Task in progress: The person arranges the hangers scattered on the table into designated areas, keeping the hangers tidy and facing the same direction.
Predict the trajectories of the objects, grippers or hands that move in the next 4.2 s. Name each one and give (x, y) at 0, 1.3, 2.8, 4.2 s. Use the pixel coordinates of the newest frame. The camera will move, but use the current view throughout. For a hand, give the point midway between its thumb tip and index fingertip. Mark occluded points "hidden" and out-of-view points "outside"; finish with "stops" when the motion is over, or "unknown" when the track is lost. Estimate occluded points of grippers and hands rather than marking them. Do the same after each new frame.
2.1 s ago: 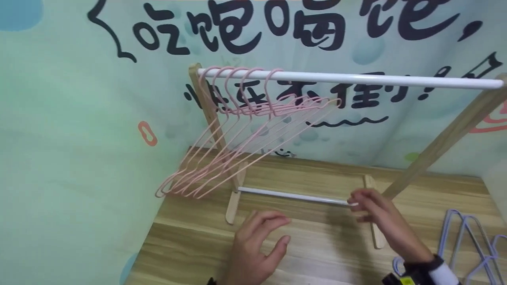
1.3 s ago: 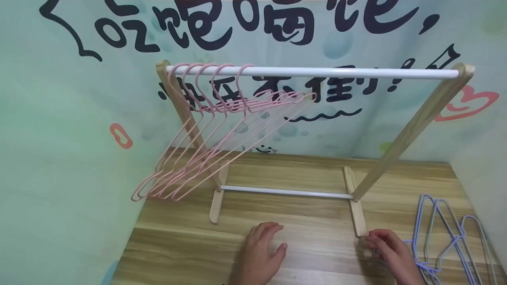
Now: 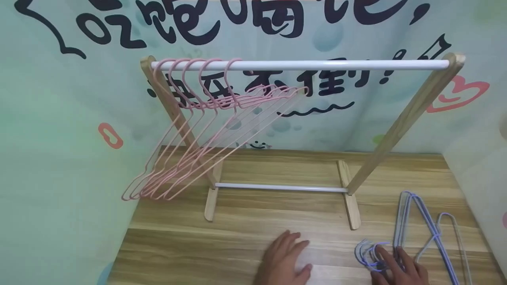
bunch of blue wire hangers: (421, 247) (392, 257) (393, 257) (337, 250)
left hand: (308, 248) (348, 270) (346, 265) (297, 261)

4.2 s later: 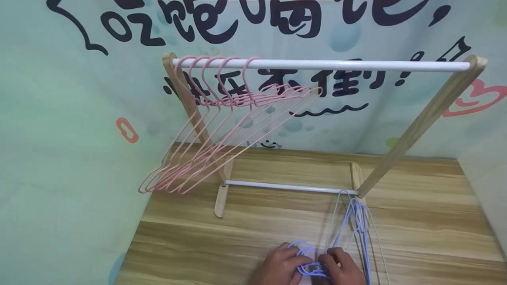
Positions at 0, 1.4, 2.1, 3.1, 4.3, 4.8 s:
bunch of blue wire hangers: (349, 249) (306, 231) (297, 223) (292, 228) (289, 231) (279, 227)
left hand: (305, 260) (263, 236) (254, 230) (250, 233) (257, 230) (280, 232)
right hand: (318, 258) (279, 235) (272, 236) (279, 262) (282, 252) (288, 235)

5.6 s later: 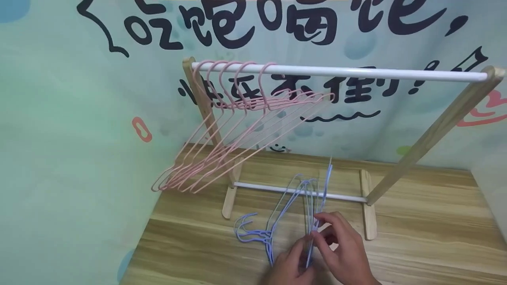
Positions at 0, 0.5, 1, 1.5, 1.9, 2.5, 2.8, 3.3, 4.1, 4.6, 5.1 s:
blue wire hanger: (321, 215) (343, 207) (368, 204) (389, 198) (412, 180) (429, 163) (437, 154) (434, 152) (425, 156) stops
left hand: (314, 243) (325, 223) (351, 216) (369, 211) (382, 183) (395, 165) (401, 158) (403, 155) (400, 158) stops
right hand: (312, 220) (349, 209) (385, 201) (408, 202) (443, 184) (468, 164) (476, 152) (472, 147) (459, 153) (455, 156) (455, 159)

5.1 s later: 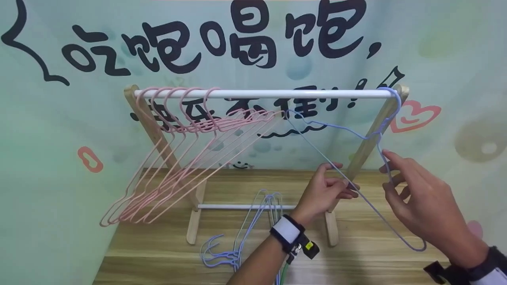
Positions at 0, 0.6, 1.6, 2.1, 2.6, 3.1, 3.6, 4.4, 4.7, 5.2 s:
blue wire hanger: hidden hidden hidden hidden hidden hidden hidden (260, 245) (260, 243) (270, 236)
left hand: (344, 167) (345, 169) (328, 175) (285, 188) (243, 214) (241, 244) (237, 256) (242, 246) (242, 238) (251, 225)
right hand: (385, 165) (388, 165) (392, 167) (351, 195) (294, 223) (264, 248) (253, 268) (260, 265) (259, 273) (271, 264)

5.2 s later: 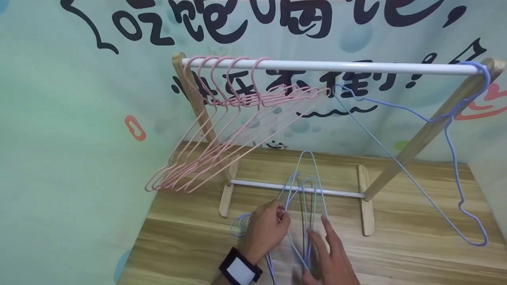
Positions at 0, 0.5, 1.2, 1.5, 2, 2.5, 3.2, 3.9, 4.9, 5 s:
blue wire hanger: (304, 218) (324, 217) (342, 212) (345, 214) (363, 215) (388, 203) (418, 178) (429, 157) (428, 149) (427, 150)
left hand: (285, 205) (296, 199) (307, 194) (328, 195) (346, 193) (357, 183) (373, 164) (379, 147) (380, 139) (380, 139)
right hand: (304, 244) (333, 232) (351, 231) (354, 237) (374, 237) (409, 238) (459, 221) (478, 195) (474, 183) (472, 183)

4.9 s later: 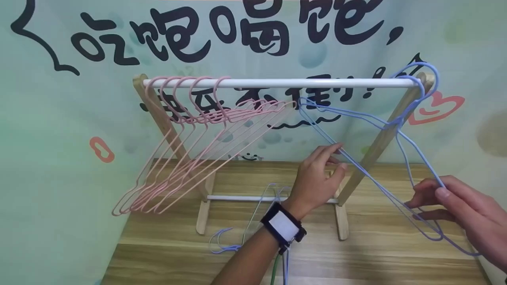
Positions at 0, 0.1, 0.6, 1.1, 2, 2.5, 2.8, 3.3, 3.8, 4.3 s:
blue wire hanger: (383, 155) (383, 156) (377, 157) (373, 156) (370, 157) (369, 156) (369, 156) (369, 156) (373, 154) (375, 154)
right hand: (423, 184) (422, 184) (418, 188) (415, 188) (410, 189) (410, 189) (411, 191) (409, 194) (415, 194) (422, 195)

